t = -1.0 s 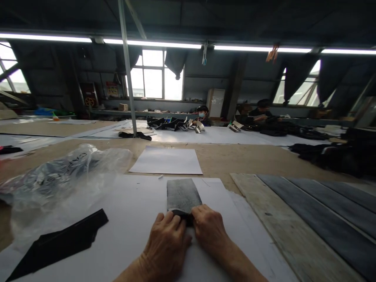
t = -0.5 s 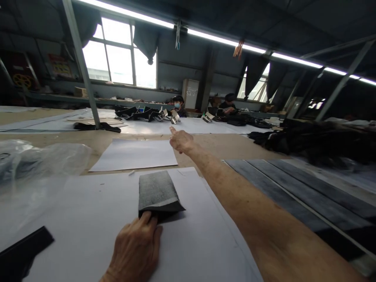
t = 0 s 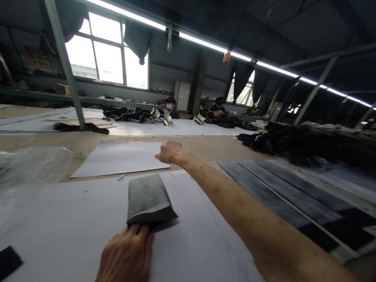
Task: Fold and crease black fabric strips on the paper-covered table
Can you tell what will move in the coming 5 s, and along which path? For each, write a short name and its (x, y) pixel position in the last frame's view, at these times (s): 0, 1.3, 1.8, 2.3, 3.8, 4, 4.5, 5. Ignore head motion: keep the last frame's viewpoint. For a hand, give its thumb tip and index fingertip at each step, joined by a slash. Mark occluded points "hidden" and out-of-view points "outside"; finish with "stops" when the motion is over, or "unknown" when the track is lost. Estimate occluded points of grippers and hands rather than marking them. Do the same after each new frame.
black fabric strip: (152, 215) hidden outside outside outside outside outside outside
left hand: (147, 231)/(150, 229) outside/(144, 281) outside outside outside outside outside outside

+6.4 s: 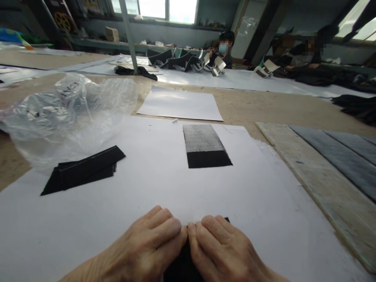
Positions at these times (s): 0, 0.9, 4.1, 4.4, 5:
black fabric strip: (184, 259) (179, 261) hidden (81, 174) (81, 174)
black fabric strip: (209, 158) (209, 158) (204, 160) (204, 153) (208, 147)
left hand: (177, 243)/(181, 257) (164, 249)/(173, 251) unknown
right hand: (197, 240)/(187, 241) (186, 241)/(185, 257) (217, 168)/(210, 168) (211, 160)/(214, 159) (217, 144)/(222, 147)

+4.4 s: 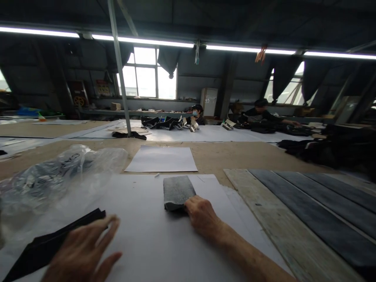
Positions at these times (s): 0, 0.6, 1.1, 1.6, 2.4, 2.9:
black fabric strip: (179, 206) (182, 199) (177, 265) outside outside outside
right hand: (186, 213)/(189, 211) (190, 195)/(195, 198) (207, 242)/(204, 256) unknown

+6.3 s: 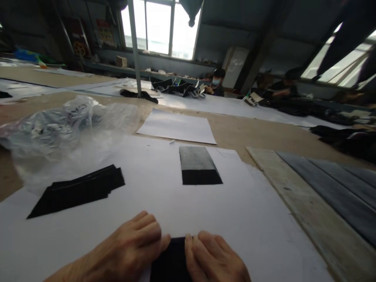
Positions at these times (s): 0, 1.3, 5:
black fabric strip: (172, 260) (175, 280) (72, 194)
black fabric strip: (201, 176) (201, 176) (194, 172)
left hand: (159, 249)/(167, 256) (135, 267)/(151, 276) (151, 194)/(162, 181)
right hand: (193, 250)/(183, 247) (174, 250)/(158, 239) (200, 178)/(202, 176)

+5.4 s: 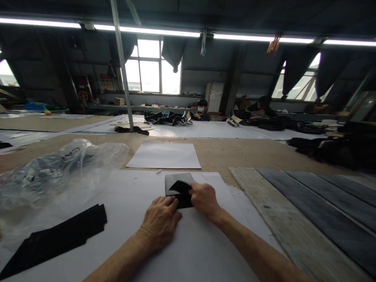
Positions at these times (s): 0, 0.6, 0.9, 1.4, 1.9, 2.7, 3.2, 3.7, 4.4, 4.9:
black fabric strip: (181, 188) (186, 238) outside outside outside outside outside outside outside outside
left hand: (178, 212)/(180, 207) (173, 228)/(173, 227) (173, 275)/(180, 261) (178, 271)/(189, 269) (188, 263)/(202, 275) (193, 274)/outside (178, 277)/(188, 277) (173, 273)/(180, 280) (159, 274)/outside (146, 270)/outside

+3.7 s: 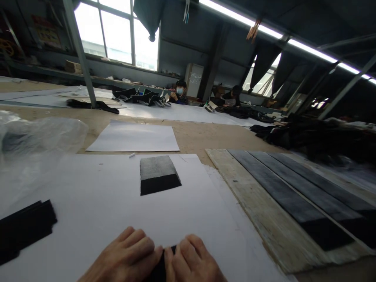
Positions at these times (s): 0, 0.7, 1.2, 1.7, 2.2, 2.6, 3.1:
black fabric strip: (162, 265) outside outside outside outside outside outside
left hand: (150, 259)/(158, 261) (134, 264)/(148, 275) (117, 264)/(135, 275) (110, 274)/outside (96, 271)/(123, 270) outside outside
right hand: (176, 251)/(167, 254) (172, 271)/(155, 253) (157, 270)/(146, 260) (148, 273)/(136, 261) (138, 273)/(127, 273) (135, 267)/(110, 266) (120, 278)/(104, 281)

